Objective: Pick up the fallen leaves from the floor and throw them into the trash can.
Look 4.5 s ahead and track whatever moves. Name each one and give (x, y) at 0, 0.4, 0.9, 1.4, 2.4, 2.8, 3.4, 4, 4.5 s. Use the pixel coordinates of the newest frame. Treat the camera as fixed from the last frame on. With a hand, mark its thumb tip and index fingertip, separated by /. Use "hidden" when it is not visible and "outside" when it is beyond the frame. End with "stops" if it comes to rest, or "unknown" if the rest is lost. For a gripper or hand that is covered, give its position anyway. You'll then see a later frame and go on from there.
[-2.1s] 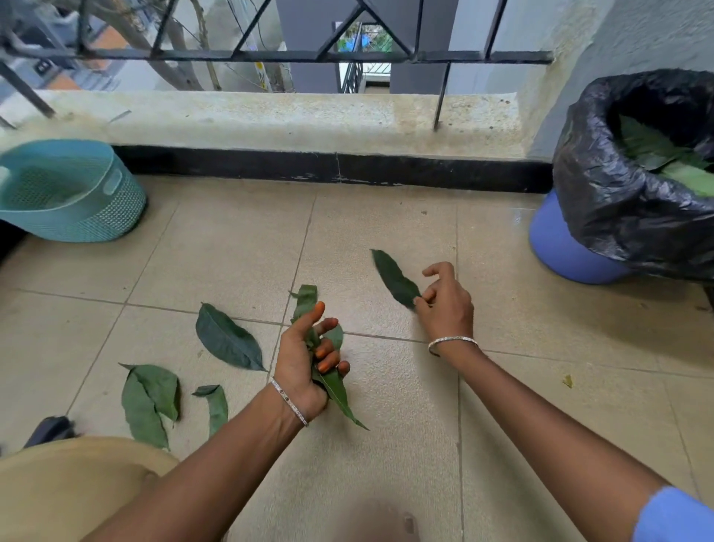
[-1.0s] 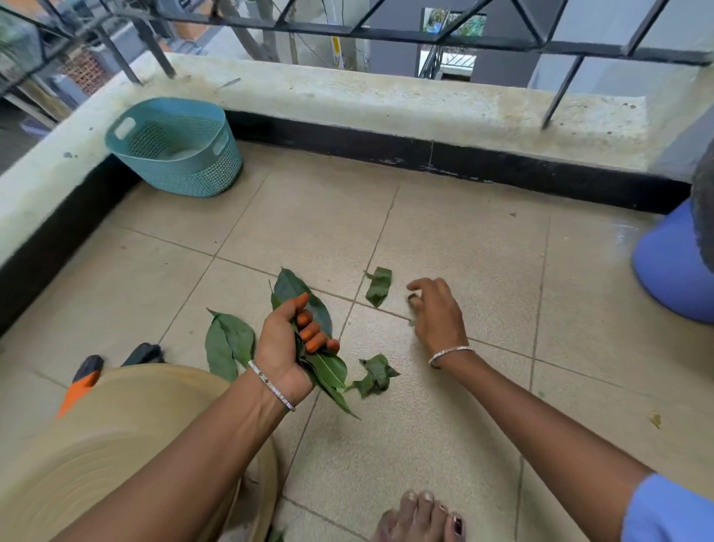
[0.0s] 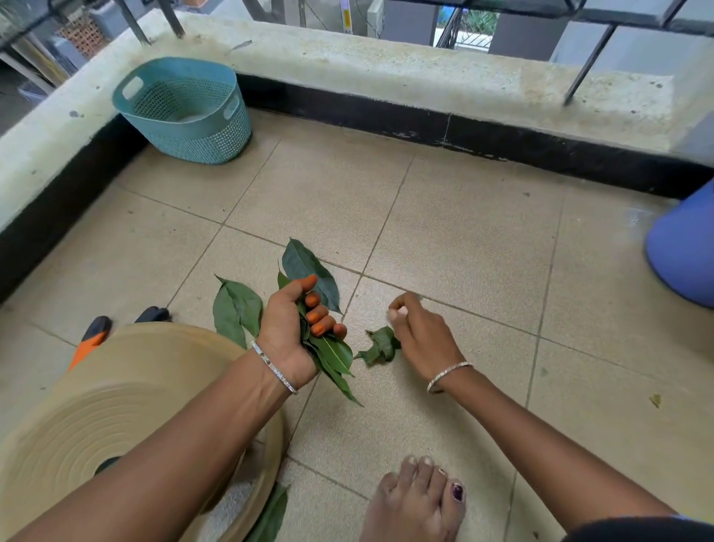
bunch of green leaves: (327, 351) (364, 348) (578, 268) outside hidden hidden hidden hidden hidden
crumpled green leaf: (380, 346) (397, 344) outside outside hidden hidden hidden hidden hidden
broad dark green leaf: (309, 272) (309, 272) (309, 272) (309, 272) (309, 272) (309, 272) (309, 272) (241, 234) (156, 272)
left hand: (320, 277)/(309, 303) (359, 271)/(349, 296) (625, 171)/(616, 205) outside (375, 175)/(389, 184) (283, 265)/(288, 264) (236, 271)/(240, 270) (172, 252)/(208, 253) (145, 232)/(147, 245)
right hand: (388, 313)/(392, 309) (401, 341)/(407, 344) outside outside (647, 162)/(640, 147) (414, 305)/(417, 291) (364, 264)/(348, 263) (256, 244)/(262, 240) (182, 251)/(133, 237)

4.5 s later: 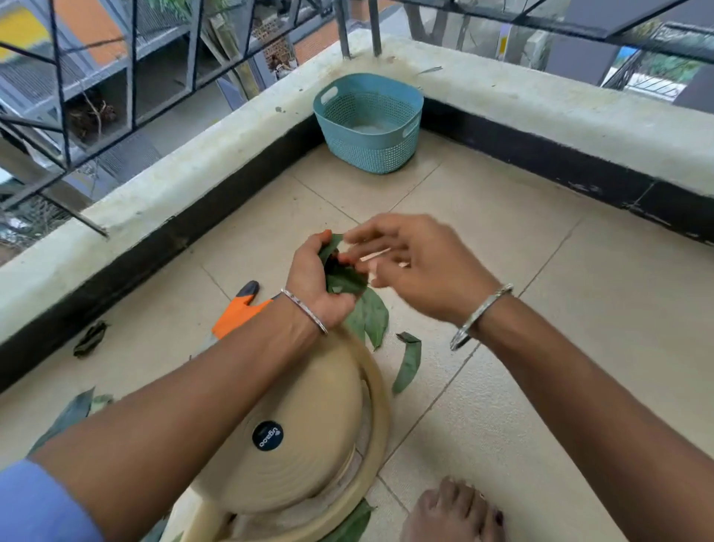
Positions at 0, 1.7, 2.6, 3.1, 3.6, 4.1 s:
broad dark green leaf: (341, 272) (272, 167) (362, 285) (322, 328) (330, 363) (323, 354)
beige watering can: (288, 425) (512, 222) (526, 215) stops
narrow bent green leaf: (408, 362) (408, 362) (408, 362) (408, 362) (385, 312) (331, 342)
left hand: (337, 232)/(340, 246) (256, 141)/(267, 131) (363, 257)/(391, 253) (326, 301)/(349, 300) (325, 334)/(337, 324) (334, 331)/(347, 333)
right hand: (378, 263)/(345, 240) (600, 185)/(581, 186) (640, 219)/(602, 214) (397, 340)/(407, 322) (369, 313)/(387, 307) (319, 380)/(317, 369)

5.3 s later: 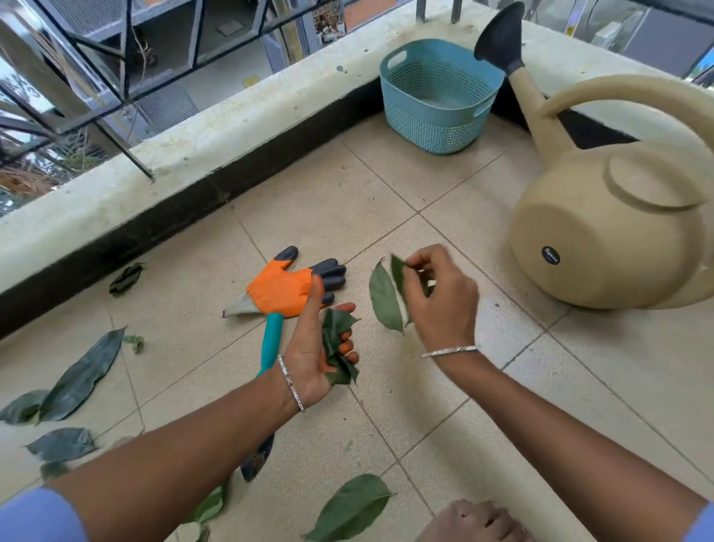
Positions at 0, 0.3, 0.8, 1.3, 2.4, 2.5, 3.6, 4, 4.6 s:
broad dark green leaf: (337, 344) (325, 380) (286, 373) (288, 368) (319, 358) (324, 356) (433, 353) outside hidden
oblong pale green leaf: (385, 297) (385, 297) (384, 296) (291, 352) hidden hidden hidden hidden hidden
left hand: (322, 279)/(357, 312) (342, 318)/(347, 341) (288, 322)/(286, 345) (300, 308)/(308, 330) (326, 298)/(316, 329) (332, 299)/(321, 329) (497, 469)/(493, 478) outside unknown
right hand: (409, 267)/(410, 263) (322, 362)/(310, 350) (406, 309)/(399, 304) (286, 378)/(292, 359) (463, 323)/(459, 290) (440, 327)/(432, 295) (558, 352)/(560, 341) outside unknown

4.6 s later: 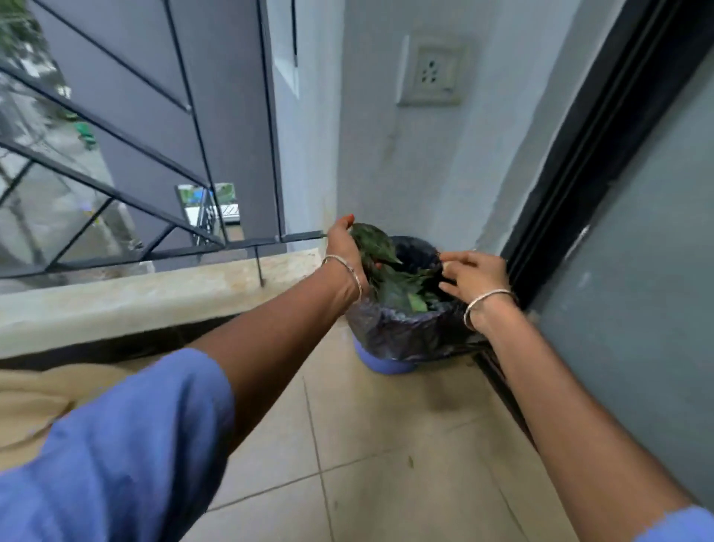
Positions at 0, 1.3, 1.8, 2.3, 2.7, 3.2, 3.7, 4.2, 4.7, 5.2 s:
left hand: (358, 218)/(382, 239) (306, 281)/(320, 290) (263, 323)/(278, 328) (63, 446)/(73, 439) outside unknown
right hand: (446, 268)/(440, 261) (400, 284)/(400, 280) (353, 263)/(341, 261) (198, 401)/(184, 390) outside unknown

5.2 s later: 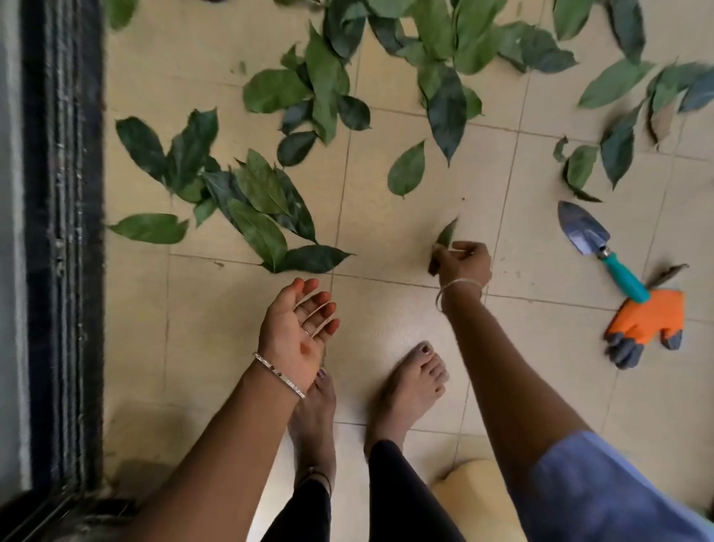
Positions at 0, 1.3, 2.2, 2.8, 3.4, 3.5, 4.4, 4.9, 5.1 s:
oval green leaf: (443, 244) (247, 314) (225, 82) (208, 173) (189, 160) (182, 163) (189, 151) (180, 168) (171, 169)
dark pointed leaf: (314, 259) (299, 229) hidden hidden hidden hidden hidden hidden hidden
long green leaf: (259, 234) (259, 234) (289, 127) hidden hidden hidden hidden hidden hidden
olive green leaf: (262, 184) (262, 184) (262, 184) (262, 184) (262, 184) (262, 184) (209, 153) hidden hidden
dark oval leaf: hidden hidden (266, 190) (263, 177) (207, 167) (198, 171) hidden hidden hidden
long glossy dark leaf: (293, 210) (293, 210) (293, 210) (293, 210) (293, 210) (293, 210) (293, 210) (277, 214) (273, 197)
left hand: (304, 283)/(321, 283) (240, 273)/(216, 284) (230, 70)/(238, 95) (172, 107)/(179, 128) (167, 112)/(175, 130) (154, 117)/(162, 134) (193, 113)/(203, 134) (163, 124)/(160, 145) (152, 119)/(155, 145)
right hand: (439, 247)/(452, 246) (333, 229)/(334, 225) (274, 140)/(285, 128) (283, 191)/(292, 182) (249, 152)/(267, 160) (258, 185)/(283, 177) (199, 168)/(201, 155) (268, 212)/(273, 184) (269, 185)/(279, 163)

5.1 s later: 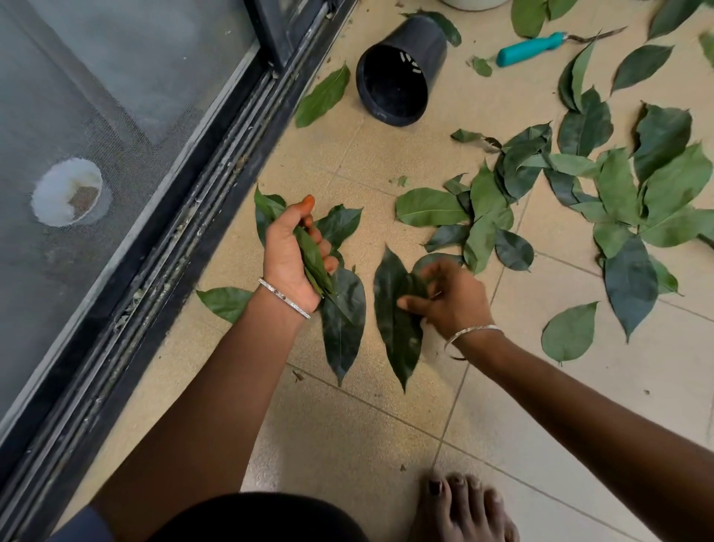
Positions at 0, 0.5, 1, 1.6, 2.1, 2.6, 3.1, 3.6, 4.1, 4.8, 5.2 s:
oval green leaf: (309, 255) (342, 267) (357, 280) (339, 276) (360, 274) (327, 268) (279, 266) (275, 268) (269, 271) (262, 263) (13, 176)
long glossy dark leaf: (397, 316) (435, 215) (432, 218) (427, 232) (395, 196) hidden hidden hidden hidden hidden hidden
dark green elliptical leaf: hidden (382, 222) (382, 222) (382, 222) (382, 222) (382, 222) (366, 226) (362, 262) (333, 285) (353, 263) hidden
long blue-green leaf: (343, 325) (343, 325) (343, 325) (343, 325) (343, 325) (343, 325) (343, 325) (343, 325) (343, 325) (403, 289) outside
left hand: (316, 201)/(308, 227) (356, 198)/(370, 217) (370, 218)/(373, 241) (352, 219)/(351, 242) (361, 190)/(393, 229) (325, 213)/(326, 222) (274, 218)/(263, 243) (268, 222)/(260, 246) (259, 224)/(251, 249) (251, 212)/(243, 235) outside
right hand: (399, 302)/(420, 281) (456, 199)/(463, 188) (391, 274)/(372, 256) (451, 216)/(450, 212) (440, 207)/(436, 212) (399, 225)/(402, 236) (373, 248)/(380, 224) (392, 282)/(388, 234) (332, 311)/(351, 261) (391, 256)/(394, 242) outside

